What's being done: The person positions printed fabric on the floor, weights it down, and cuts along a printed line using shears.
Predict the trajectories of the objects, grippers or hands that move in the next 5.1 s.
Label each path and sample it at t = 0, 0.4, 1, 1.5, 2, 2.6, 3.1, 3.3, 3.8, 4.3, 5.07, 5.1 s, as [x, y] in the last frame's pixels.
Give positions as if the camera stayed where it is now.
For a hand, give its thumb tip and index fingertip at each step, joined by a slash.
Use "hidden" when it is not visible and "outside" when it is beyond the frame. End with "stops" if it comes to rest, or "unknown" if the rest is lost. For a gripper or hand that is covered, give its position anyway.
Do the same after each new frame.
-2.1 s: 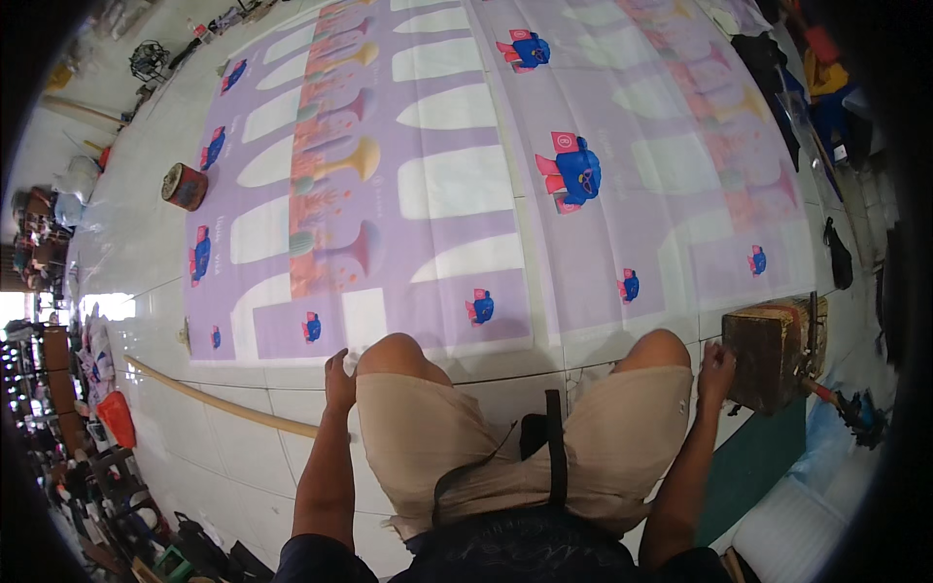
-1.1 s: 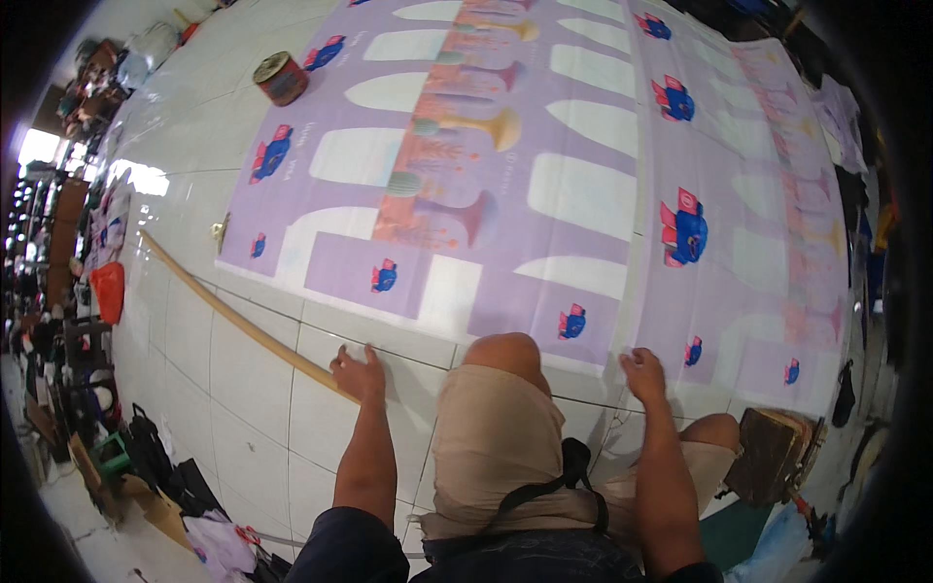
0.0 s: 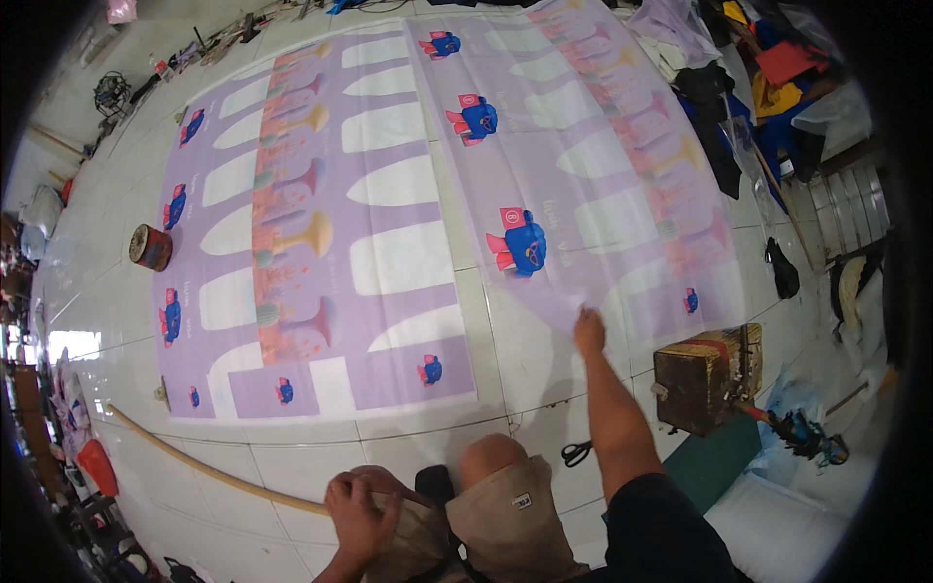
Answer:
lilac printed fabric sheet: [590, 168] [599, 114] [690, 1] [598, 29] [410, 3] [232, 45] [147, 62] [154, 61] [189, 198] [213, 213] [239, 201] [237, 200]
left hand: [396, 499]/[371, 479] [451, 564]/[431, 550] [706, 280]/[653, 231] [247, 475]/[235, 432] outside [55, 367]/[61, 370] [53, 256]/[60, 256] [69, 217]/[73, 220] [165, 236]/[169, 248] [226, 128]/[239, 124] [223, 195]/[231, 197] [226, 199]/[235, 201]
right hand: [583, 306]/[581, 317] [749, 232]/[725, 234] [755, 277]/[730, 265] [581, 153]/[593, 163] [248, 181]/[296, 166] [162, 243]/[183, 239] [96, 222]/[107, 220] [97, 235]/[105, 231] [164, 269]/[169, 269] [176, 368]/[178, 372] [171, 411]/[173, 414] [169, 409]/[172, 412]

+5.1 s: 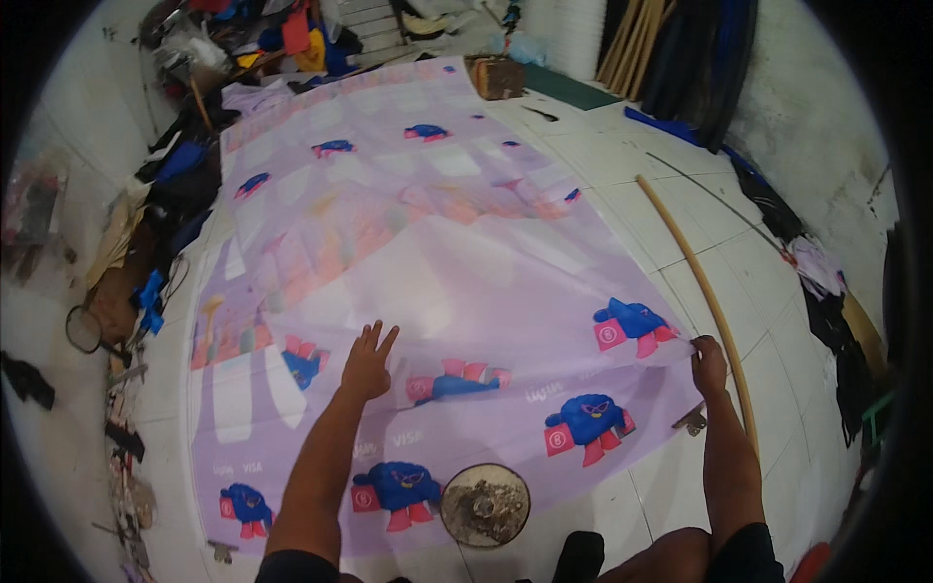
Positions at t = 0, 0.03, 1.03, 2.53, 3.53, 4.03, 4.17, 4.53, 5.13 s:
lilac printed fabric sheet: [415, 248] [415, 245] [388, 272] [315, 321] [314, 328] [418, 294] [422, 289] [446, 292] [406, 300]
left hand: [383, 373]/[392, 332] [388, 372]/[398, 331] [184, 438]/[182, 419] [223, 517]/[224, 525] [191, 540]/[194, 543] [247, 500]/[258, 492] [268, 498]/[268, 489] [269, 517]/[272, 511] [267, 520]/[272, 520]
right hand: [694, 353]/[694, 343] [694, 355]/[694, 344] [688, 357]/[685, 349] [615, 433]/[610, 408] [636, 394]/[632, 385] [617, 416]/[615, 400] [623, 419]/[621, 403] [648, 414]/[646, 400] [653, 422]/[649, 414]

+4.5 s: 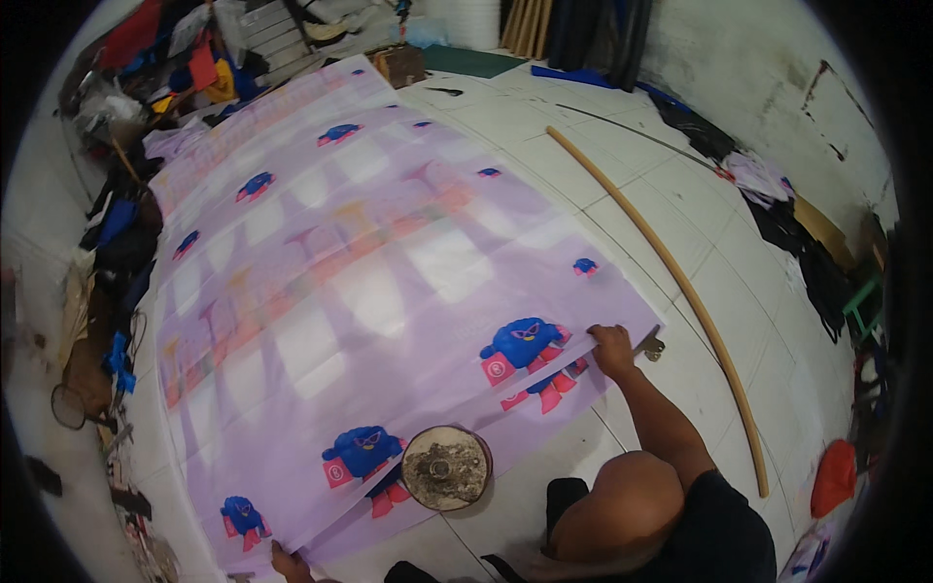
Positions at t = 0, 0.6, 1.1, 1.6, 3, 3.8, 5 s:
lilac printed fabric sheet: [364, 277] [328, 293] [321, 284] [318, 288] [329, 290] [345, 347] [403, 303]
cement-filled tin can weight: [446, 466] [446, 466] [446, 466] [446, 466] [446, 466] [438, 467] [507, 525]
left hand: [270, 538]/[271, 532] [267, 540]/[272, 539] [305, 508]/[309, 506] [333, 507]/[347, 512] [248, 537]/[237, 540] [327, 518]/[340, 520] [302, 514]/[311, 516]
right hand: [597, 349]/[591, 335] [605, 356]/[598, 348] [603, 336]/[603, 333] [636, 334]/[642, 325] [588, 341]/[588, 335] [439, 480]/[440, 460] [609, 346]/[621, 356]

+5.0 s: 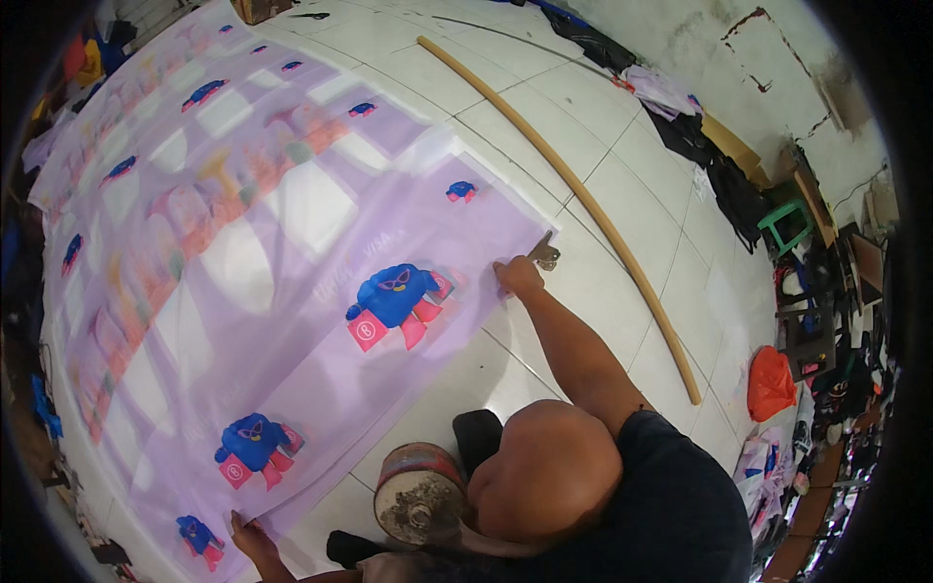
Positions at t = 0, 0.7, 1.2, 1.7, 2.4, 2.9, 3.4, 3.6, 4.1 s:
lilac printed fabric sheet: [255, 255] [205, 207] [251, 242] [247, 270] [241, 260] [261, 237] [279, 239] stops
left hand: [229, 509]/[237, 509] [108, 506]/[105, 495] [233, 523]/[240, 523] [240, 533]/[251, 543] [221, 523]/[226, 532] [367, 316]/[361, 282] [469, 308]/[471, 284] stops
right hand: [493, 263]/[510, 273] [442, 46]/[487, 30] [511, 234]/[516, 233] [515, 226]/[520, 228] [526, 236]/[533, 239] [520, 234]/[526, 235] [526, 237]/[529, 240] [525, 236]/[529, 238] [526, 235]/[538, 248]

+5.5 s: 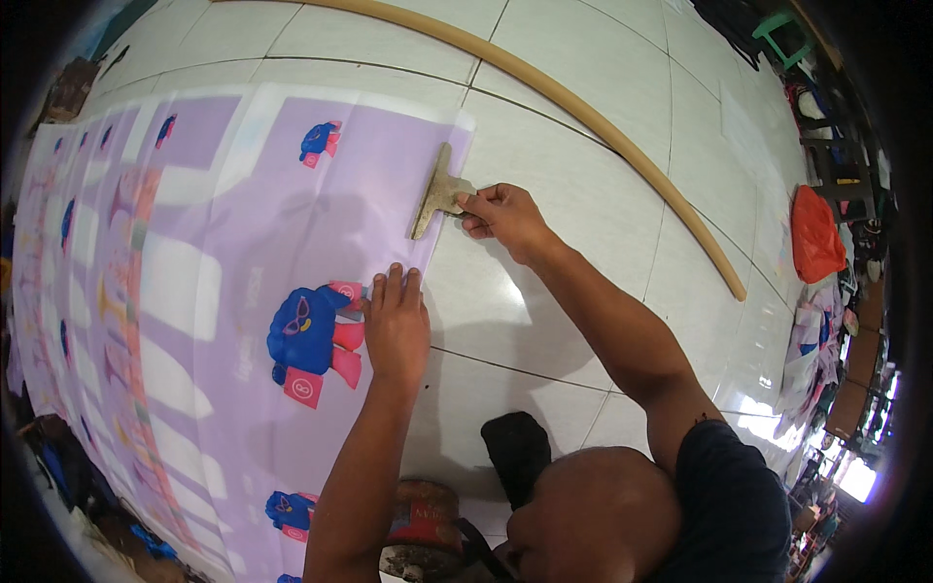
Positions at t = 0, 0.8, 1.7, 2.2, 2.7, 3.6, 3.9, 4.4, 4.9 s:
lilac printed fabric sheet: [211, 291] [211, 291] [211, 291] [211, 291] [211, 291] [211, 291] [211, 291] [211, 291] [261, 487]
cement-filled tin can weight: [423, 531] [423, 531] [423, 531] [423, 531] [425, 538] [320, 467] [311, 510] [320, 502] [320, 502]
metal bulldog clip: [443, 194] [462, 209] stops
left hand: [415, 298]/[413, 272] [286, 545]/[271, 533] [352, 549]/[325, 552] [353, 549]/[325, 552] [353, 548]/[323, 552] [351, 543]/[323, 546] [332, 558]/[316, 561] outside [331, 579]/outside
right hand: [458, 195]/[472, 204] [359, 364]/[349, 333] [357, 411]/[321, 382] [371, 486]/[341, 456] [447, 548]/[431, 538] [305, 501]/[298, 472] [285, 541]/[251, 523] [267, 560]/[245, 545] [318, 564]/[297, 552]

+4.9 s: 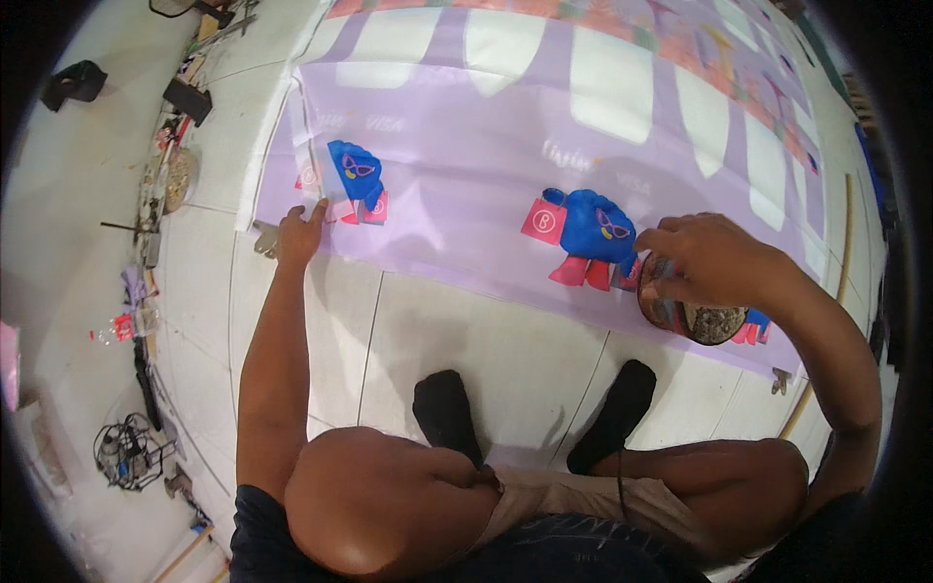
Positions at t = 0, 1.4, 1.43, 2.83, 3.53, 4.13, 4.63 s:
lilac printed fabric sheet: [554, 146] [328, 119] stops
metal bulldog clip: [265, 239] [265, 239] [265, 239] [276, 244] [275, 254] [373, 270] [342, 287]
left hand: [321, 204]/[300, 210] [359, 232]/[343, 202] [371, 236]/[355, 203] [266, 242]/[257, 252] [268, 267]/[260, 271] [366, 286]/[356, 295] [332, 305]/[324, 312]
right hand: [661, 293]/[651, 251] [511, 241]/[525, 202] [510, 241]/[524, 201] [436, 257]/[432, 221] stops

